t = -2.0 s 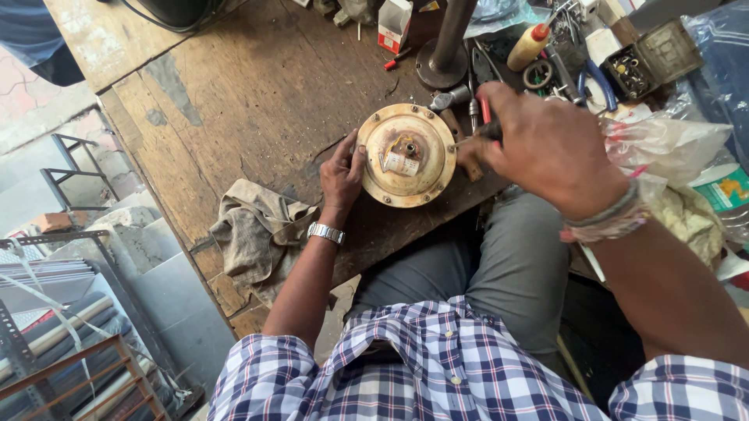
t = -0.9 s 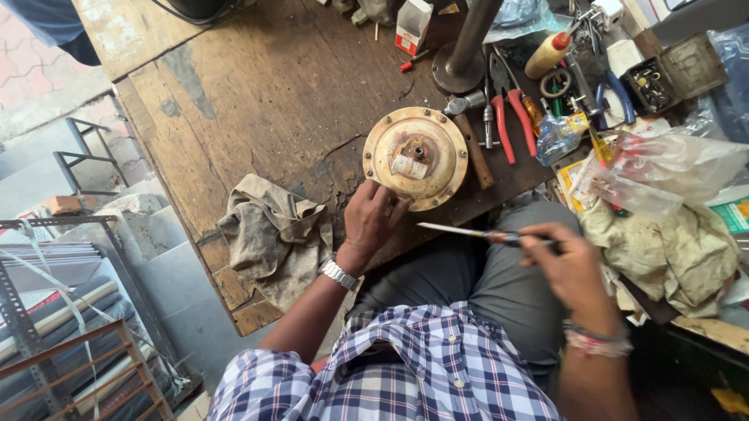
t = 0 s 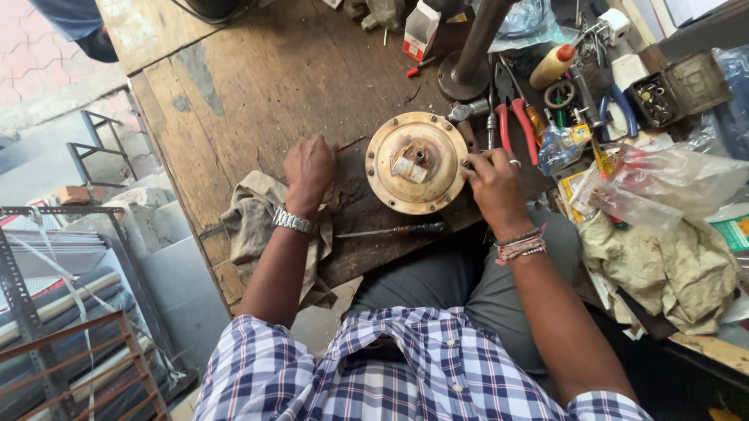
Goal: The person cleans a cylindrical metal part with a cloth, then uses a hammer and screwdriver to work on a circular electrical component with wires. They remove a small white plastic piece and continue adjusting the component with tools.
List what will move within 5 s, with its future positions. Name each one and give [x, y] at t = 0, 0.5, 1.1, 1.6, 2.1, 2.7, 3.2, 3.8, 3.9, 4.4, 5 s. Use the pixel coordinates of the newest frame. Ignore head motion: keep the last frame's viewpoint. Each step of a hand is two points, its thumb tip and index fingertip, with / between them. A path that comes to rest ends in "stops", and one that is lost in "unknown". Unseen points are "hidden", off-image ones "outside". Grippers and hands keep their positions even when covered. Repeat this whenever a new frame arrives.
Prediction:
folded banknotes: hidden hidden hidden hidden [109, 34] [112, 22] [401, 167] [432, 221] [442, 232] [435, 248] hidden
left hand: [336, 143]/[326, 144] [397, 127]/[391, 124] [298, 153]/[281, 152] [173, 92]/[167, 96] [128, 24]/[81, 30] [123, 38]/[127, 36] [384, 200]/[384, 186] [429, 250]/[441, 230] [424, 234]/[426, 211] [418, 235]/[438, 229] [358, 379]/[390, 356]
right hand: [464, 173]/[469, 157] [462, 170]/[459, 159] [467, 161]/[468, 156] [308, 206]/[302, 190] [391, 237]/[376, 220] [385, 228]/[373, 211] [418, 200]/[414, 175] [449, 232]/[440, 217] [452, 231]/[444, 218] [478, 232]/[445, 229] [416, 324]/[407, 308]

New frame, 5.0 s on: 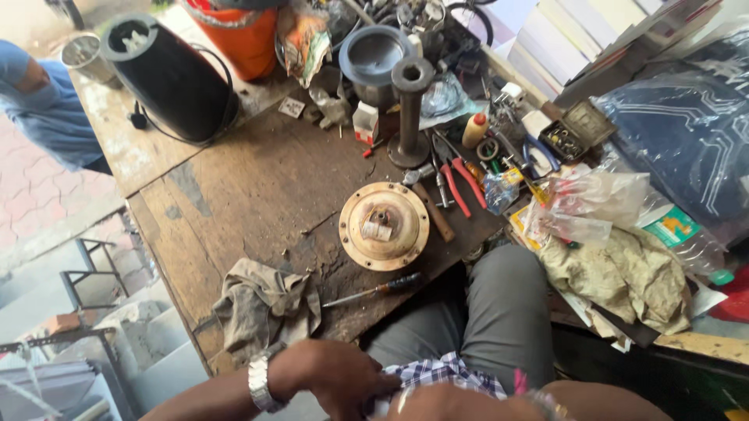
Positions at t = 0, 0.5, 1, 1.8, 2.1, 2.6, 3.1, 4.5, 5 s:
round cream fan motor housing: [384, 226] [384, 226] [384, 226] [382, 222] [379, 223] [379, 223] [366, 197] [369, 203] [368, 204]
wooden-handled hammer: [431, 205] [431, 205] [431, 205] [431, 205] [429, 198] [426, 194] [459, 196] [447, 199] [449, 199]
small white capacitor with wires: [376, 230] [376, 230] [376, 230] [378, 228] [378, 227] [380, 225] [346, 187] [369, 206] [358, 206]
left hand: outside/[390, 401] [369, 398]/[386, 375] [346, 248]/[345, 218] [384, 243]/[390, 201] [388, 238]/[378, 204] [387, 234]/[378, 208] [362, 185]/[344, 173] [367, 221]/[356, 186] [371, 218]/[353, 171]
right hand: [404, 357]/[394, 344] outside/[393, 418] [403, 378]/[396, 377] [429, 225]/[430, 212] [436, 220]/[439, 201] [434, 212]/[431, 189] [448, 217]/[450, 207] [456, 220]/[457, 199] [468, 210]/[472, 194]

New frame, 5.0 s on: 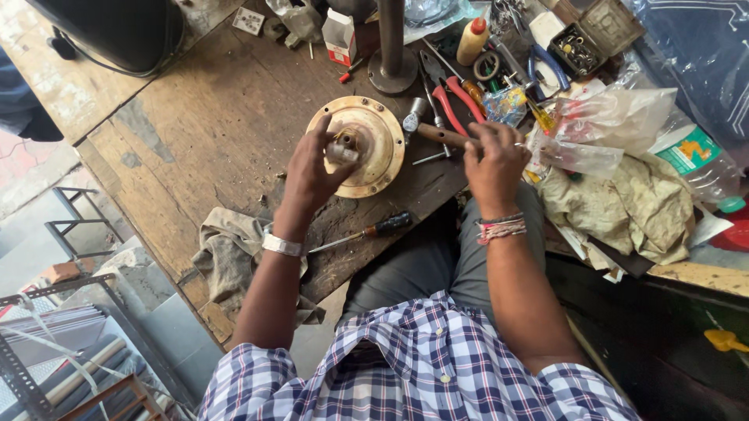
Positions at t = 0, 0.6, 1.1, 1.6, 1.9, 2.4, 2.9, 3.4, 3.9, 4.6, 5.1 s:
yellow tester screwdriver: [542, 118] [539, 107] [541, 106] [432, 102] [388, 157] [392, 155] [380, 163] [398, 154] [395, 157] [398, 155] [390, 155]
small white capacitor with wires: [342, 152] [360, 123] [359, 119] [346, 125] [336, 126] [334, 124] [339, 120] stops
left hand: [356, 165]/[329, 112] [355, 152]/[348, 120] [357, 154]/[345, 120] [359, 155]/[333, 129] [350, 160]/[325, 130] [343, 153]/[332, 135] [343, 141]/[338, 124] [341, 139]/[337, 129] stops
right hand: [468, 147]/[473, 128] [539, 120]/[550, 103] [540, 123]/[551, 106] [433, 120]/[445, 97] [387, 159]/[391, 145] [390, 158]/[391, 147] [382, 173]/[381, 150] [398, 154]/[399, 151] [392, 156]/[399, 149] [398, 154]/[399, 149] [399, 151]/[400, 157]

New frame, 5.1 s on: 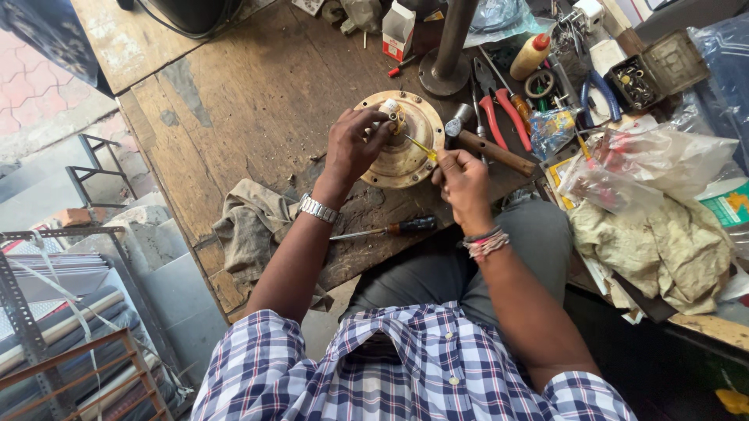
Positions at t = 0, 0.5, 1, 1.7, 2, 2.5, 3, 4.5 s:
small white capacitor with wires: [390, 108] [389, 107] [388, 108] [387, 108] [386, 106] [397, 112] [404, 121] [407, 124]
left hand: [389, 127]/[385, 118] [390, 126]/[385, 118] [390, 127]/[384, 118] [390, 126]/[384, 119] [388, 125]/[383, 117] [397, 146]/[388, 111] [393, 154]/[404, 114] [395, 152]/[407, 111]
right hand: [440, 152]/[438, 159] [446, 149]/[441, 160] [448, 149]/[445, 161] [442, 152]/[437, 165] [428, 157]/[433, 144] [419, 167]/[427, 154] [424, 158]/[425, 150] [423, 153]/[427, 140]

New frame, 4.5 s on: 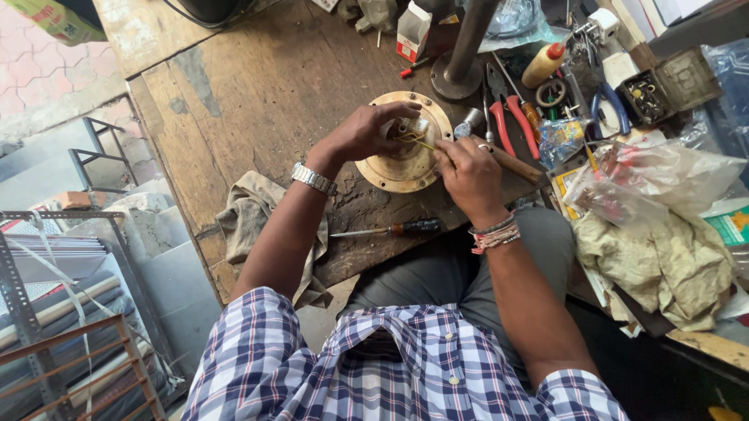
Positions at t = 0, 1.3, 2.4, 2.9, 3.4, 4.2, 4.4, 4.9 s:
right hand: [433, 155]/[438, 142] [450, 151]/[446, 135] [449, 155]/[447, 131] [449, 157]/[446, 139] [449, 157]/[446, 140] [449, 161]/[448, 140] [449, 161]/[451, 143] [442, 159]/[452, 143]

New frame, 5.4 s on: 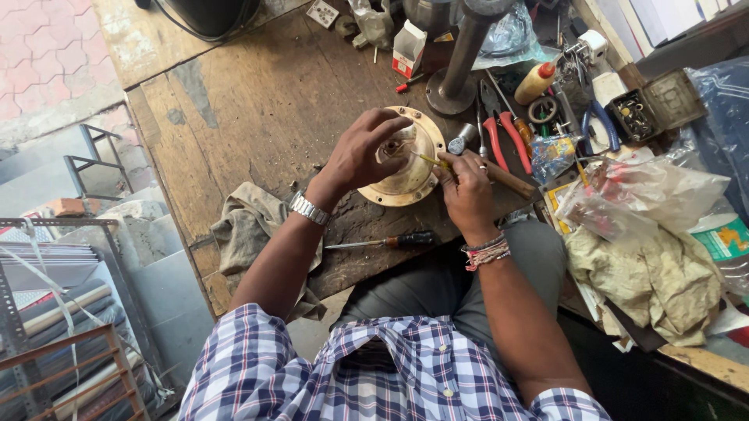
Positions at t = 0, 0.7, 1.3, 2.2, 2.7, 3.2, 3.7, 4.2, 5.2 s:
yellow tester screwdriver: [439, 163] [442, 164] [439, 174] [443, 153] [434, 149] [437, 152] [434, 157] [431, 159] [493, 166]
small white capacitor with wires: [405, 133] [354, 172] [371, 162] [378, 166] [380, 165] [381, 165] stops
left hand: [400, 161]/[408, 118] [374, 174]/[356, 154] [373, 169]/[374, 151] [381, 177]/[383, 157] [383, 177]/[385, 157] [382, 178]/[385, 158] [383, 178]/[384, 159] [384, 179]/[384, 158] [388, 178]/[390, 158]
right hand: [434, 168]/[441, 155] [435, 169]/[443, 152] [437, 177]/[443, 165] [430, 156]/[437, 141] [422, 155]/[449, 116] [420, 153]/[450, 122] [416, 156]/[443, 130] [411, 162]/[436, 137] [491, 168]/[493, 157]

